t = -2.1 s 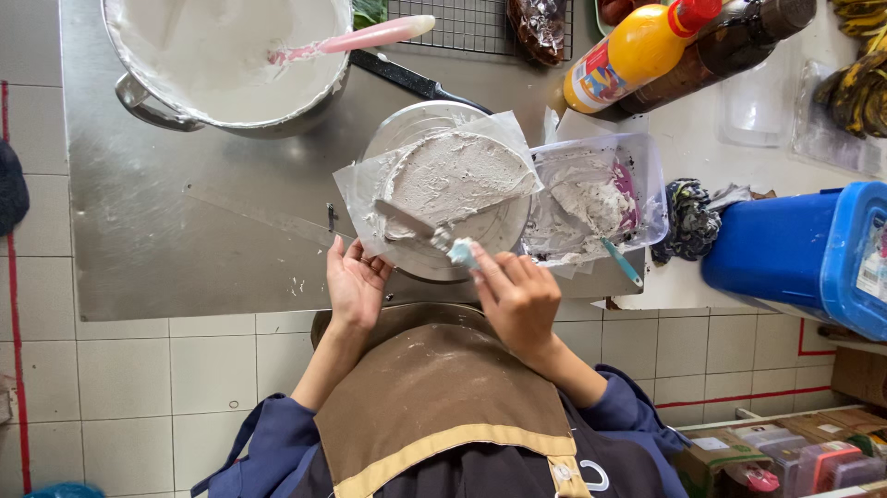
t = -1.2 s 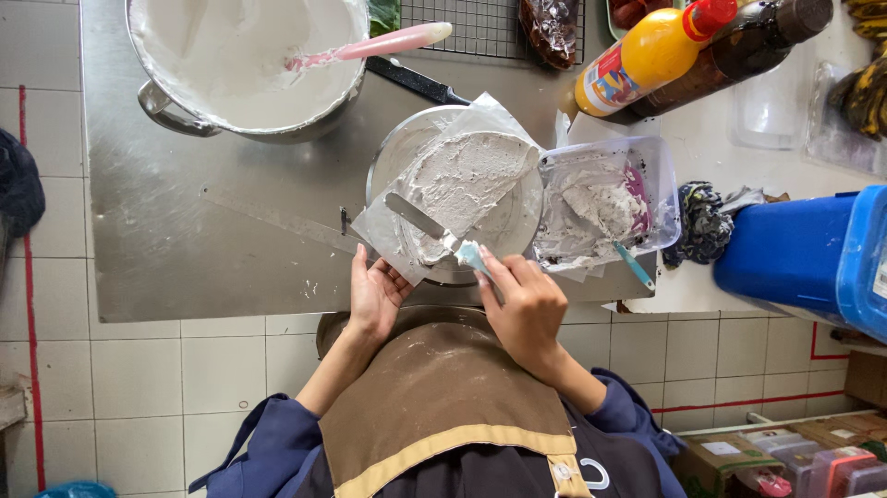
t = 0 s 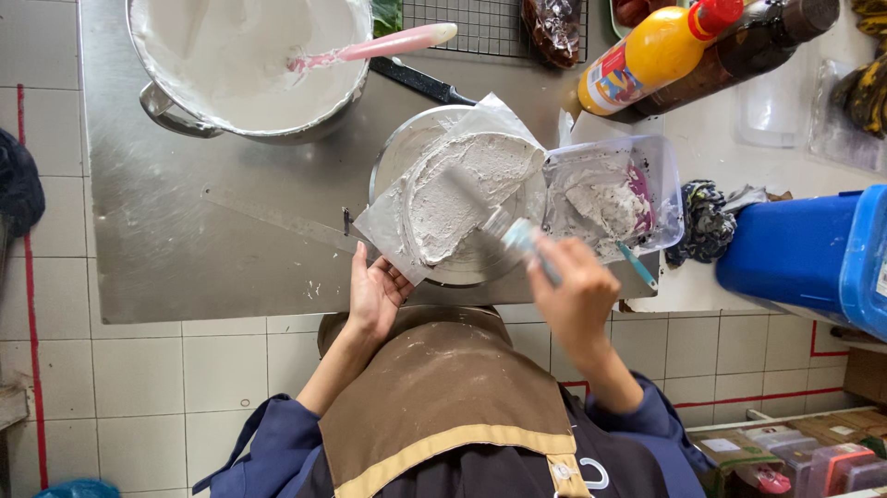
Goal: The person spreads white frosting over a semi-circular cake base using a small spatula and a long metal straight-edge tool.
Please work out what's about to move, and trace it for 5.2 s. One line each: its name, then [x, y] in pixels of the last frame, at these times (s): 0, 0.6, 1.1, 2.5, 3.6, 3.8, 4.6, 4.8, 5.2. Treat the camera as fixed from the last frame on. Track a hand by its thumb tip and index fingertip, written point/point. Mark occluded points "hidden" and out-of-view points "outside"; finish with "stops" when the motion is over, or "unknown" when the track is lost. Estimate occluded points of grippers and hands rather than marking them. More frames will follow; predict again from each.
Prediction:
offset spatula with light blue handle: [507, 230] [472, 282] [498, 243] [484, 208] [485, 236] [523, 192] [514, 193] [481, 227] [510, 206]
right hand: [533, 257]/[537, 237] [500, 306]/[500, 283] [523, 269]/[526, 245] [512, 231]/[515, 215] [514, 264]/[515, 243] [546, 219]/[552, 200] [536, 223]/[542, 203] [512, 247]/[516, 226] [530, 232]/[535, 216]

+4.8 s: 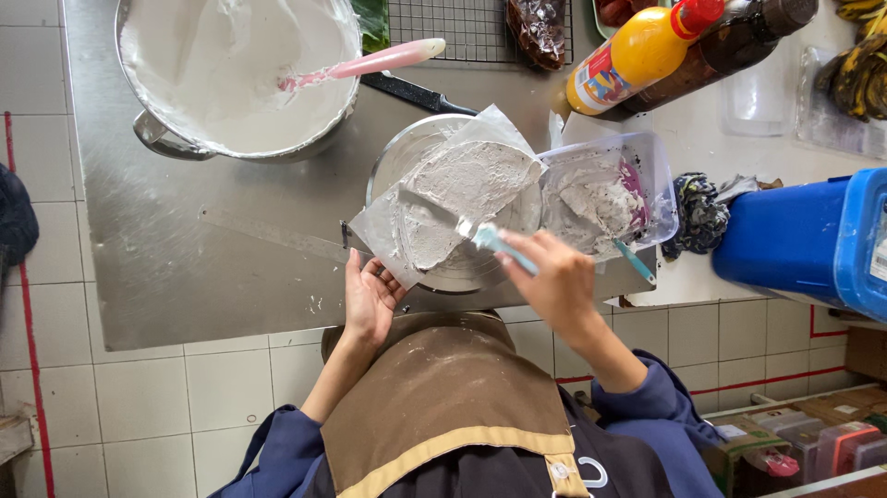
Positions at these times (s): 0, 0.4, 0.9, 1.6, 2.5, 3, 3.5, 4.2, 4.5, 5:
offset spatula with light blue handle: [474, 231] [502, 210] [502, 198] [500, 224] [467, 260] [492, 229] [474, 236] [494, 194] [540, 194] [548, 211]
left hand: [350, 250]/[394, 255] [350, 250]/[393, 256] [349, 250]/[390, 255] [349, 248]/[391, 252] [345, 248]/[388, 250] [342, 242]/[386, 247] [338, 236]/[384, 237] [351, 246]/[390, 251] [354, 251]/[396, 255] [359, 252]/[401, 253]
right hand: [506, 250]/[509, 229] [523, 234]/[527, 218] [527, 219]/[531, 204] [523, 252]/[529, 230] [499, 282]/[495, 258] [526, 251]/[522, 224] [513, 250]/[496, 226] [519, 221]/[521, 197] [559, 229]/[567, 207] [562, 245]/[574, 224]

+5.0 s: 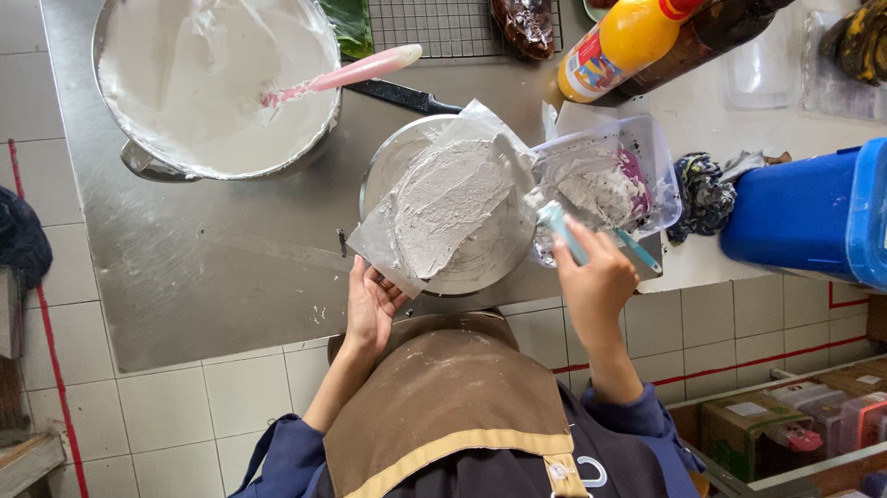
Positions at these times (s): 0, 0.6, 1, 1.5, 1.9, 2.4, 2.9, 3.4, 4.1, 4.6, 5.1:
offset spatula with light blue handle: [543, 206] [527, 218] [545, 206] [564, 215] [497, 240] [487, 231] [494, 207] [481, 221] [524, 233] [533, 205] [417, 262]
semi-circular frosted cake on parchment: [450, 198] [451, 195] [451, 195] [451, 195] [451, 195] [455, 193] [456, 192] [455, 193] [453, 193] [447, 188] [418, 179]
left hand: [355, 258]/[398, 255] [353, 257]/[395, 254] [348, 258]/[393, 255] [348, 258]/[393, 255] [348, 258]/[392, 254] [344, 255]/[389, 253] [342, 255]/[388, 251] [340, 255]/[385, 248] [342, 255]/[389, 243] [345, 261]/[391, 250] [317, 249]/[368, 225]
right hand: [559, 240]/[571, 217] [543, 249]/[553, 229] [565, 240]/[576, 220] [580, 245]/[593, 226] [525, 270]/[531, 247] [514, 258]/[521, 234] [521, 232]/[528, 214] [508, 245]/[511, 223] [543, 261]/[551, 240] [562, 232]/[549, 225] [461, 260]/[437, 247]

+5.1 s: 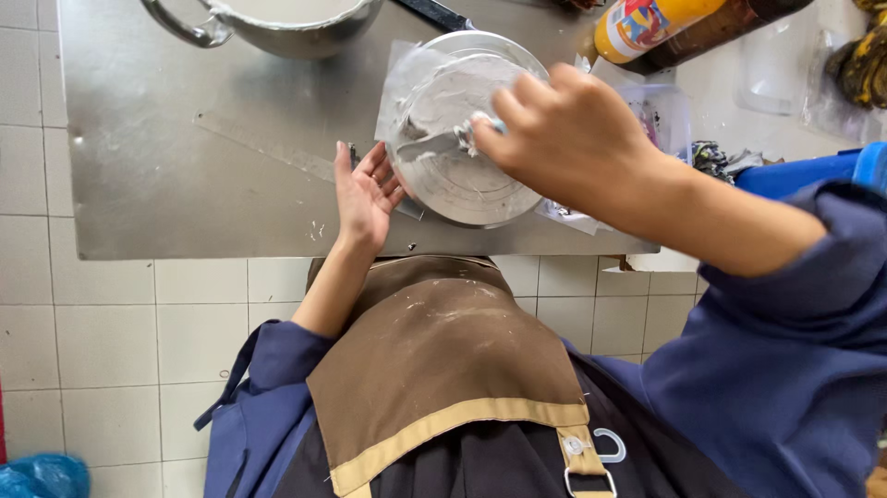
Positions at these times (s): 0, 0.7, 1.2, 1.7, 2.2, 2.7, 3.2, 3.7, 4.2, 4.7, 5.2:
offset spatula with light blue handle: [467, 134] hidden hidden [487, 189] [560, 126] [532, 105] [551, 123] [546, 118] [510, 210] [576, 84] [535, 162]
semi-circular frosted cake on parchment: [455, 94] [425, 72] [459, 92] [480, 109] [490, 131] [496, 118] [497, 119] stops
left hand: [338, 147]/[389, 141] [335, 137]/[390, 129] [327, 133]/[383, 125] [321, 128]/[378, 120] [327, 125]/[372, 113] [342, 147]/[397, 151] [335, 142]/[391, 142] [333, 139]/[388, 137] [333, 130]/[387, 131] [334, 125]/[389, 126] [335, 117]/[390, 121]
right hand: [514, 137]/[491, 119] [457, 120]/[463, 115] [501, 153]/[510, 144] [542, 195]/[551, 189] [598, 136]/[599, 112] [562, 112]/[566, 96] [586, 133]/[579, 115] [572, 132]/[578, 117] [547, 220]/[542, 202] [599, 95]/[609, 81] [564, 179]/[564, 161]

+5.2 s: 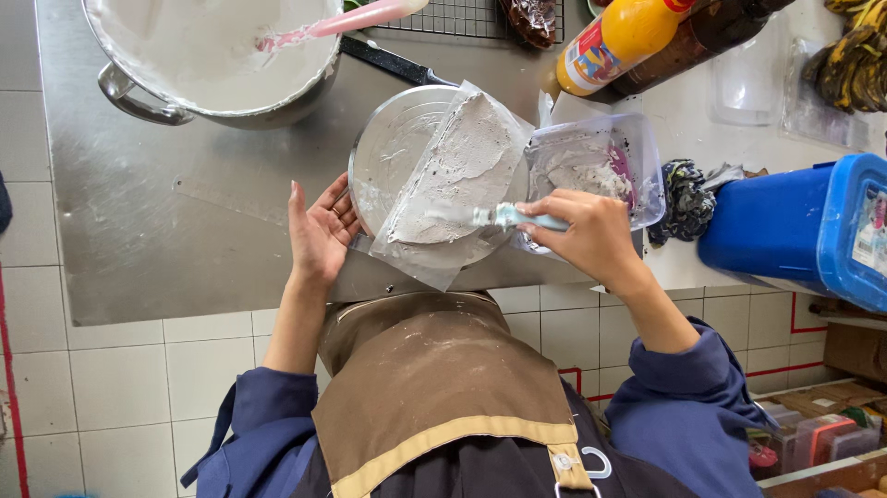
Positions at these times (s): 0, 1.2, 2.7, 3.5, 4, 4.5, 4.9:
offset spatula with light blue handle: [493, 214] [524, 165] [514, 258] [569, 219] [559, 250] stops
long metal ruler: [276, 216] [276, 216] [276, 216] [276, 216] [306, 240] [291, 252] [295, 274]
semi-circular frosted cake on parchment: [459, 174] [463, 173] [470, 171] [464, 178] [453, 177] [437, 191] [442, 197]
round metal cake turntable: [438, 176] [442, 175] [451, 172] [455, 173] [446, 180] [433, 201] [432, 210]
left hand: [293, 182]/[353, 174] [294, 181]/[355, 172] [313, 185]/[362, 185] [373, 269]/[350, 222] [374, 295]/[336, 243] [305, 278]/[244, 252] [315, 300]/[337, 297]
right hand: [523, 230]/[523, 212] [544, 184]/[555, 170] [535, 285]/[535, 269] [570, 250]/[586, 242] [392, 289]/[398, 271] [365, 294]/[366, 285] [355, 341]/[358, 323]

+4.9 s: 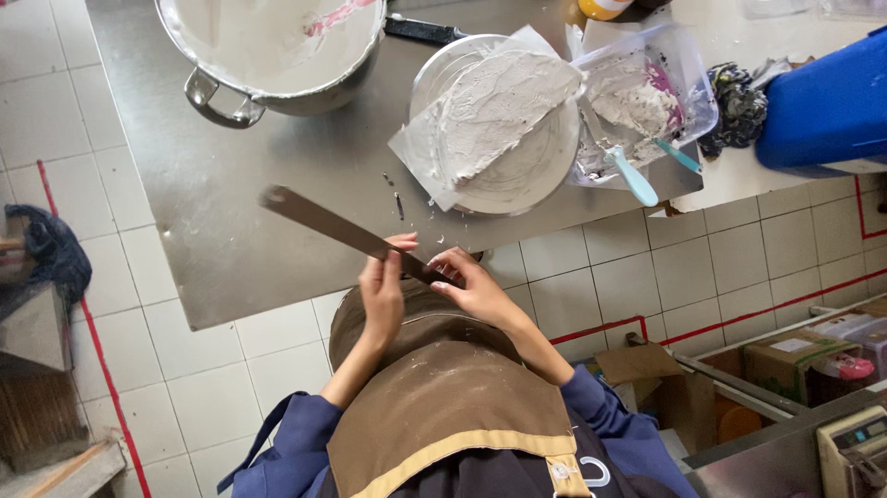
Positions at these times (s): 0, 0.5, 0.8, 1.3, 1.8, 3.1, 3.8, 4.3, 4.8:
long metal ruler: [363, 241] [649, 191] [732, 153] [679, 104] [683, 135] [529, 202] [529, 203] [529, 208] [548, 204]
semi-circular frosted cake on parchment: [502, 108] [501, 110] [499, 108] [501, 110] [530, 118] [491, 159] [484, 166] stops
round metal cake turntable: [493, 125] [491, 129] [487, 127] [492, 133] [506, 122] [491, 156] stops
left hand: [393, 249]/[412, 244] [439, 207]/[429, 192] [458, 198]/[457, 204] [436, 189]/[436, 184] [424, 199]/[430, 173] [473, 205]/[416, 172] [471, 201]/[415, 169] [474, 199]/[415, 166] [444, 189]/[406, 161]
right hand: [435, 287]/[434, 270] [552, 241]/[560, 233] [589, 178]/[598, 168] [600, 125]/[605, 112] [593, 155]/[597, 147] [510, 173]/[516, 165] [504, 181]/[508, 162] [508, 181]/[517, 171] [536, 171]/[538, 155]

